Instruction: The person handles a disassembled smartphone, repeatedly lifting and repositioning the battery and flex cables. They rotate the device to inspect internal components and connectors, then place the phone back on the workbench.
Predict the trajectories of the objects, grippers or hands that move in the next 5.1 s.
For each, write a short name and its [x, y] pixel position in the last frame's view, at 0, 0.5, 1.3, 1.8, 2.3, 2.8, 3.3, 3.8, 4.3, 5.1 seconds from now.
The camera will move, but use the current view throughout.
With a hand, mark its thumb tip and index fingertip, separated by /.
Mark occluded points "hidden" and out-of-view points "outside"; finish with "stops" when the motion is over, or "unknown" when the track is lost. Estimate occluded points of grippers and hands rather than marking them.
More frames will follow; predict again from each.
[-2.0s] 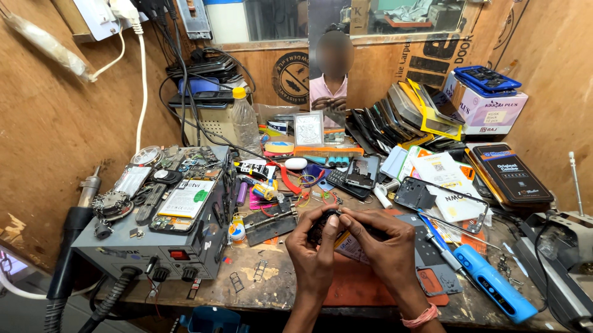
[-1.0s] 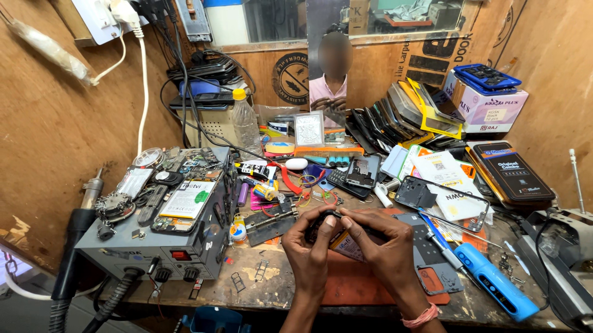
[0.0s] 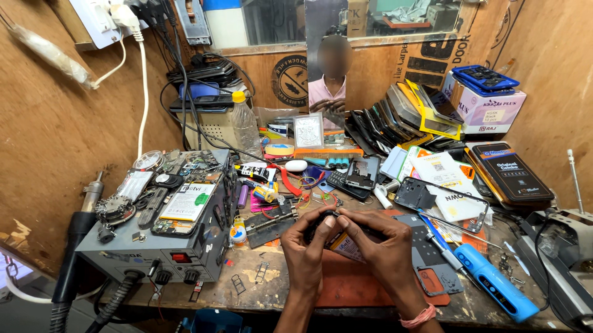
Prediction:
left hand: [329, 221]/[332, 207] [333, 220]/[334, 206] [338, 220]/[339, 207] [339, 219]/[341, 206] [338, 217]/[340, 209] [341, 216]/[342, 204] stops

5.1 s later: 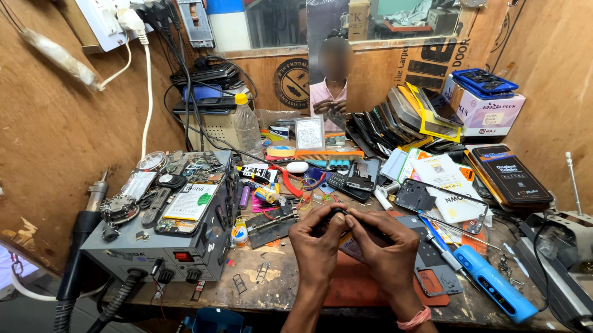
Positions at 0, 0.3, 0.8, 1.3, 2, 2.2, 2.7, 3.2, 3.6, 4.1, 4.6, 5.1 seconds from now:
disassembled smartphone with exposed battery: [352, 241] [353, 239] [347, 234] [348, 242] [353, 255] stops
left hand: [343, 214]/[344, 206] [339, 213]/[338, 203] [339, 213]/[333, 200] [347, 218]/[344, 211] [360, 232]/[357, 223] [359, 233]/[356, 224] [359, 232]/[357, 224] [360, 233]/[357, 224] [362, 236]/[355, 219] [363, 236]/[356, 218] [365, 237]/[357, 221] [365, 236]/[358, 223]
right hand: [350, 223]/[353, 209] [352, 214]/[353, 203] [343, 204]/[340, 196] [347, 205]/[343, 200] [363, 216]/[353, 205] [363, 218]/[352, 202] [363, 219]/[354, 203] [366, 219]/[354, 205] [365, 219]/[355, 206] [366, 219]/[356, 206] [370, 218]/[359, 209] [368, 219]/[361, 209]

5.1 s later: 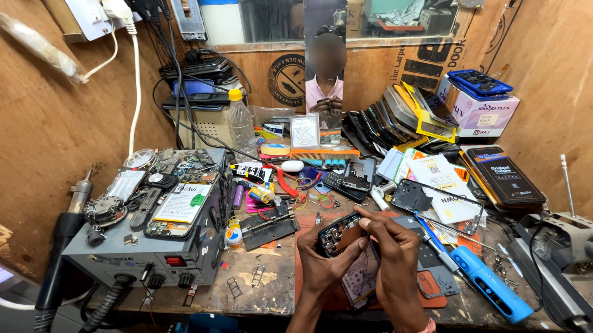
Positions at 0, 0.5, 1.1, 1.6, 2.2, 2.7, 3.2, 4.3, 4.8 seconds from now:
disassembled smartphone with exposed battery: [353, 262] [354, 262] [354, 263] [353, 264] [352, 264] [352, 263] [346, 259] stops
left hand: [364, 240]/[357, 227] [365, 242]/[357, 229] [364, 243]/[356, 229] [353, 237]/[352, 229] [351, 236]/[351, 230] [350, 234]/[349, 225] [340, 223]/[341, 223] [324, 217]/[334, 226] [330, 219]/[335, 226]
right hand: [367, 223]/[360, 213] [370, 222]/[358, 217] [367, 222]/[360, 212] [364, 223]/[358, 214] [365, 226]/[355, 216] [360, 226]/[355, 214] [351, 221]/[350, 215] [341, 229]/[340, 213] [366, 217]/[354, 215]

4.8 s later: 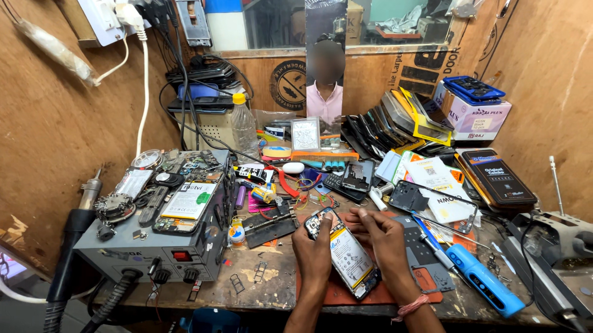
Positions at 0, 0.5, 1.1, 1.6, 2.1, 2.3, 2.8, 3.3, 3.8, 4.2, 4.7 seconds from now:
left hand: [329, 215]/[334, 222] [324, 213]/[331, 229] [322, 213]/[331, 226] [324, 216]/[331, 219] [326, 213]/[323, 206] [318, 215]/[323, 205] [320, 217]/[322, 209] stops
right hand: [363, 213]/[352, 211] [353, 239]/[355, 233] [389, 207]/[383, 207] [359, 217]/[357, 217] [354, 216]/[356, 213] [348, 222]/[349, 213] [340, 223]/[342, 213] [336, 226]/[336, 216] [336, 224]/[339, 217] [333, 224]/[337, 219] [330, 222]/[335, 217]

